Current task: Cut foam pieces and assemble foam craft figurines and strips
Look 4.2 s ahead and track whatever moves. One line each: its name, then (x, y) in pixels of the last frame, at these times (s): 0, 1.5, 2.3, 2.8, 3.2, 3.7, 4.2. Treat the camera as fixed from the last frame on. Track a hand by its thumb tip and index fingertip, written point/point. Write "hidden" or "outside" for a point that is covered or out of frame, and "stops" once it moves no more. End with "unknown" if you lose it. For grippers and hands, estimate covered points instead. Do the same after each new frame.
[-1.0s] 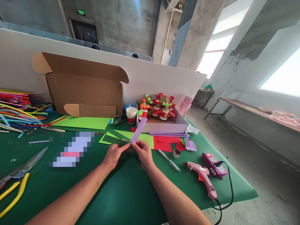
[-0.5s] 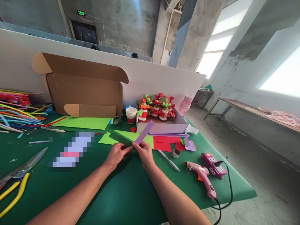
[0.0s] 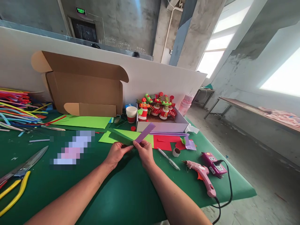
purple foam strip: (145, 133) (142, 130) (146, 137) (144, 139) (138, 131) (145, 145) (142, 141)
left hand: (136, 146)/(134, 146) (134, 144)/(130, 147) (135, 147)/(131, 151) (133, 148)/(128, 149) (128, 143)/(123, 146) (134, 150)/(130, 151) (131, 147)/(127, 149)
right hand: (132, 141)/(133, 142) (132, 142)/(134, 144) (136, 138)/(136, 142) (150, 132)/(150, 135) (160, 129)/(157, 131) (133, 141)/(131, 144) (150, 133)/(147, 137)

